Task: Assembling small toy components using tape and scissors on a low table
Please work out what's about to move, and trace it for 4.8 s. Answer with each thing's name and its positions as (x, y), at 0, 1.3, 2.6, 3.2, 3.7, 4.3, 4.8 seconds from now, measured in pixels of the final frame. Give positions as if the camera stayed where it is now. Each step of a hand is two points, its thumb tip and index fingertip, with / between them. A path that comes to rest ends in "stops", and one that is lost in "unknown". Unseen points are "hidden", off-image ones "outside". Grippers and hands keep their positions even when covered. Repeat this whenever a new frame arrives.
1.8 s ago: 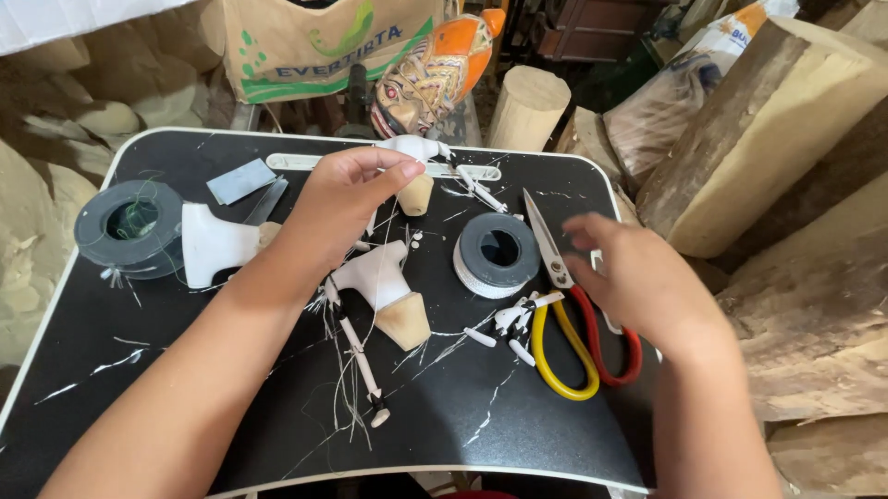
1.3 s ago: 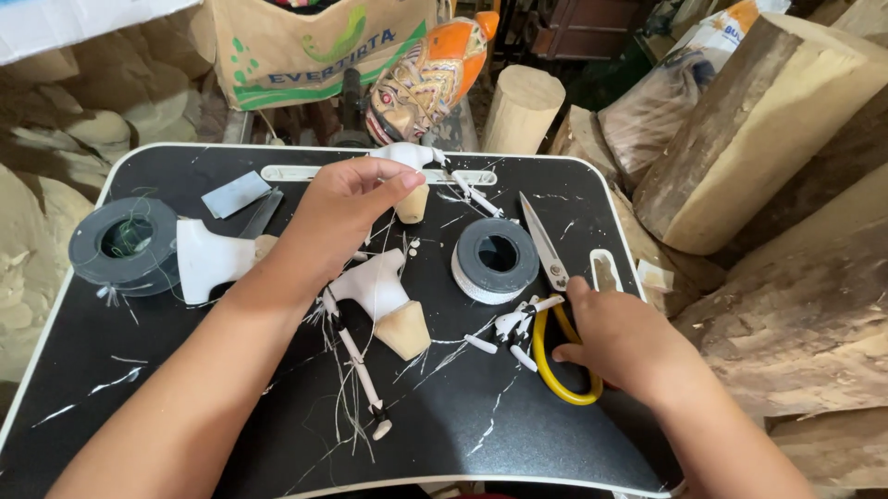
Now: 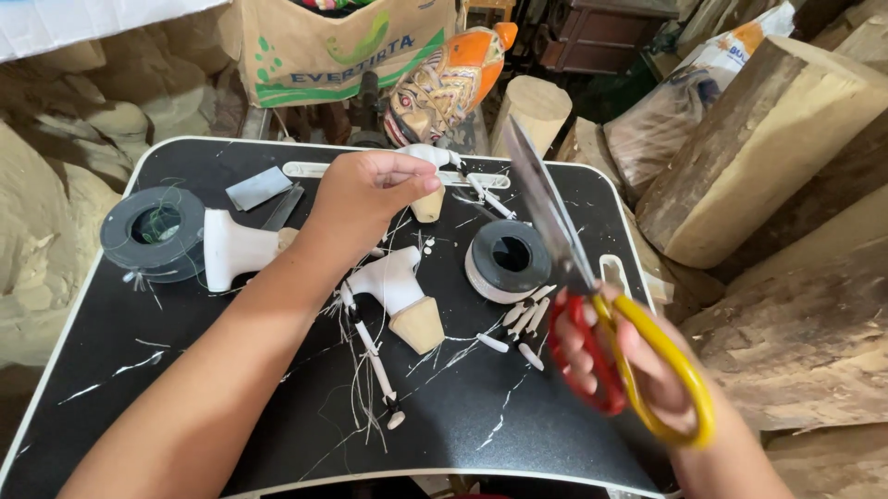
scissors with red and yellow handles: (586, 288) (532, 282) (522, 268) (514, 275) (531, 269) (594, 259) (580, 265)
cut length of white thread: hidden hidden hidden hidden (474, 208) (452, 197) (420, 181)
left hand: (436, 181)/(434, 174) (443, 202)/(458, 194) (458, 208)/(454, 220) (449, 207)/(445, 220) (458, 202)/(464, 215) (438, 155)/(439, 122) (419, 135)/(425, 120)
right hand: (621, 331)/(570, 319) (573, 281)/(485, 316) (570, 273)/(487, 301) (556, 271)/(485, 303) (583, 266)/(495, 294) (583, 276)/(607, 252) (573, 285)/(600, 269)

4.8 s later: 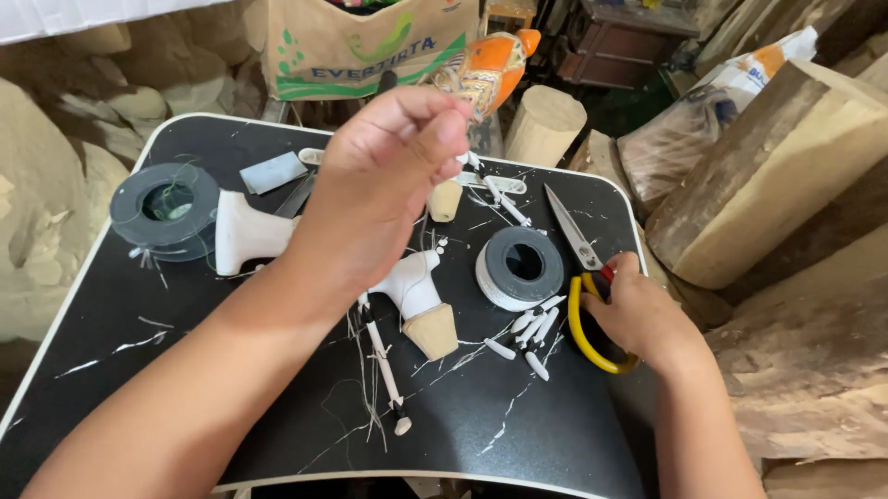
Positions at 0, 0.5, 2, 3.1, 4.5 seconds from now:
scissors with red and yellow handles: (594, 273) (592, 283) (594, 302) stops
cut length of white thread: (447, 173) (465, 234) (464, 234) (498, 223) (452, 278)
left hand: (451, 125)/(456, 112) (497, 170)/(506, 166) (385, 183)/(381, 175) (405, 236)/(414, 241) (421, 275)/(435, 248)
right hand: (584, 293)/(613, 279) (581, 312)/(610, 292) (533, 283)/(527, 276) (599, 199)/(581, 211) (475, 284)/(472, 286)

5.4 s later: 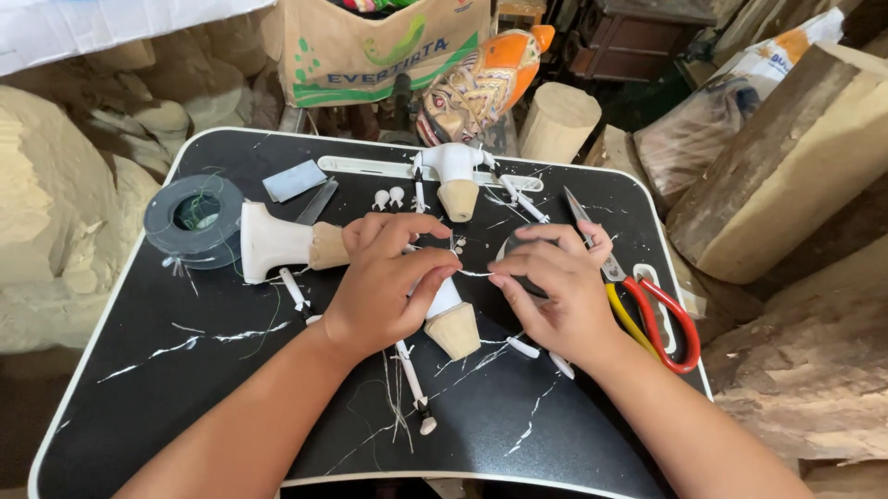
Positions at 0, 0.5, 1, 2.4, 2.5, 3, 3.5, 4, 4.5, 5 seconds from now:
cut length of white thread: (475, 273) (483, 287) (494, 304) (528, 257) hidden hidden hidden (547, 232) (528, 240) (482, 252)
left hand: (447, 264)/(452, 269) (413, 246)/(444, 219) (361, 239)/(404, 211) (391, 250)/(409, 238) (396, 253)/(407, 239) (400, 248)/(408, 250) (464, 290)/(463, 223) (449, 273)/(459, 264) (433, 253)/(441, 227) (354, 245)/(355, 189)
right hand: (495, 276)/(491, 275) (495, 286)/(496, 287) (514, 308)/(502, 307) (578, 259)/(561, 259) (569, 273)/(551, 273) (546, 309)/(529, 315) (526, 295)/(519, 311) (653, 195)/(653, 202) (655, 187)/(653, 190) (494, 295)/(490, 296)

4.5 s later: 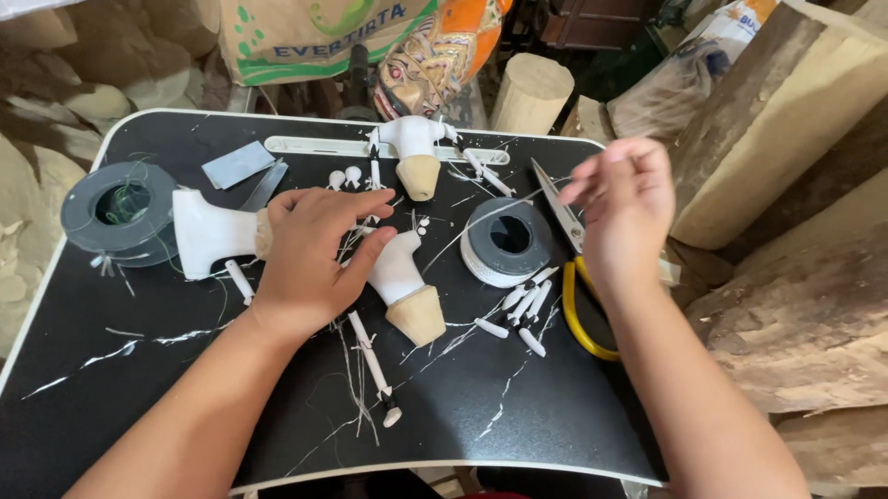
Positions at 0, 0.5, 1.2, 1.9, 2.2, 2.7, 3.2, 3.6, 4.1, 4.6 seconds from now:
grey spool of white thread: (505, 241) (505, 241) (505, 241) (505, 241) (505, 241) (505, 241) (486, 218) (493, 197) (486, 189) (468, 221)
cut length of white thread: (493, 213) (428, 229) (457, 221) (444, 258) (426, 293) stops
left hand: (388, 231)/(393, 203) (284, 224)/(286, 162) (313, 191)/(332, 156) (196, 157)/(198, 119) (221, 189)/(267, 131) (366, 238)/(407, 216) (180, 173)/(194, 136) (282, 220)/(309, 195) (329, 371)/(320, 358) (361, 237)/(361, 234)
right hand: (618, 150)/(616, 153) (453, 272)/(449, 273) (525, 216)/(522, 217) (475, 262)/(469, 261) (486, 272)/(440, 266) (481, 259)/(465, 224) (495, 255)/(506, 216) (497, 233)/(503, 194) (485, 231)/(499, 190) (464, 238)/(474, 194)

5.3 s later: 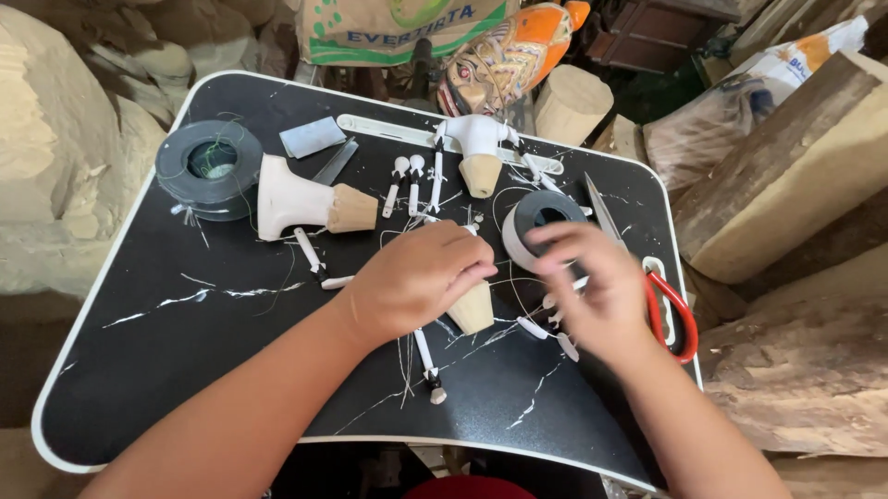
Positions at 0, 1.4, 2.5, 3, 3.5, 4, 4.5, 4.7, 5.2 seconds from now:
white puppet torso with one long arm and wooden base: (463, 294) (461, 275) (480, 244) (483, 252) (468, 255) (460, 289) (467, 292) stops
white puppet upper arm with round shoulder: (549, 301) (569, 251) (586, 233) (538, 256) (551, 261) (534, 281) (510, 284) (503, 284) (492, 268)
white puppet forearm with jointed hand: (563, 335) (563, 335) (563, 335) (563, 335) (563, 335) (563, 335) (569, 331) (571, 329) (577, 323)
left hand: (486, 259)/(477, 272) (452, 254)/(422, 241) (492, 272)/(468, 183) (492, 279)/(474, 187) (480, 264)/(458, 194) (464, 273)/(464, 229) (507, 283)/(513, 268) (495, 272)/(501, 254) (479, 242)/(481, 228)
right hand: (545, 262)/(544, 270) (571, 258)/(581, 232) (597, 223)/(611, 206) (541, 254)/(556, 236) (545, 258)/(564, 242) (530, 284)/(541, 264) (505, 315)/(517, 273) (538, 347)/(537, 318) (605, 266)/(584, 269)

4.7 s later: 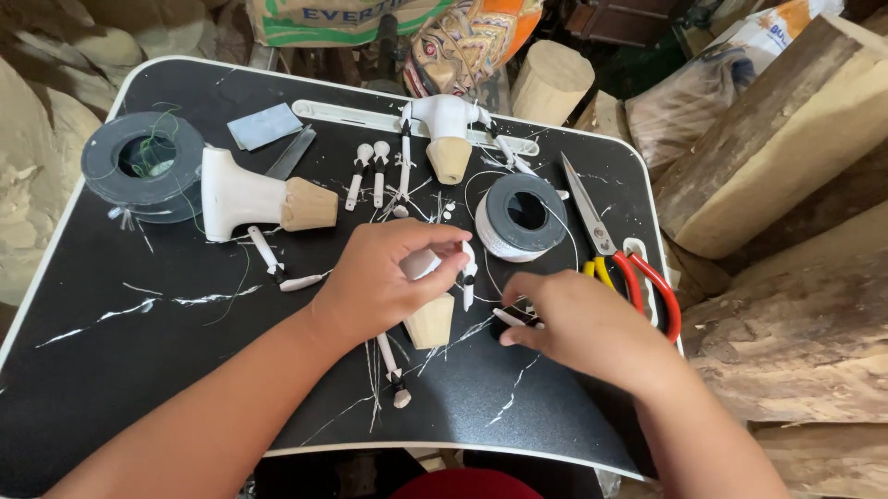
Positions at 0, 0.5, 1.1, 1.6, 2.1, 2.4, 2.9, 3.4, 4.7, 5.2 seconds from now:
white puppet torso with one long arm and wooden base: (426, 291) (426, 291) (426, 291) (429, 282) (424, 296) (441, 297) (444, 298) (448, 311) stops
white puppet upper arm with round shoulder: (469, 274) (457, 258) (458, 250) (484, 241) (466, 256) (474, 267) (483, 282) (477, 293) (470, 279) (471, 283)
white puppet forearm with jointed hand: (545, 316) (550, 312) (472, 303) (480, 317) (478, 325) (481, 329) (484, 333) hidden hidden hidden
left hand: (461, 262)/(467, 242) (442, 231)/(445, 216) (441, 230)/(445, 212) (459, 259)/(460, 210) (437, 257)/(451, 227) (442, 260)/(472, 218) (460, 270)/(475, 244) (463, 278)/(475, 264) (444, 260)/(453, 251) (446, 255)/(456, 253)
right hand: (512, 338)/(511, 307) (577, 250)/(556, 254) (488, 325)/(483, 288) (487, 273)/(495, 273) (471, 285)/(481, 285) (474, 296)/(491, 294) (480, 306)/(510, 305) (473, 316)/(507, 314) (477, 300)/(485, 293) (477, 297)/(489, 294)

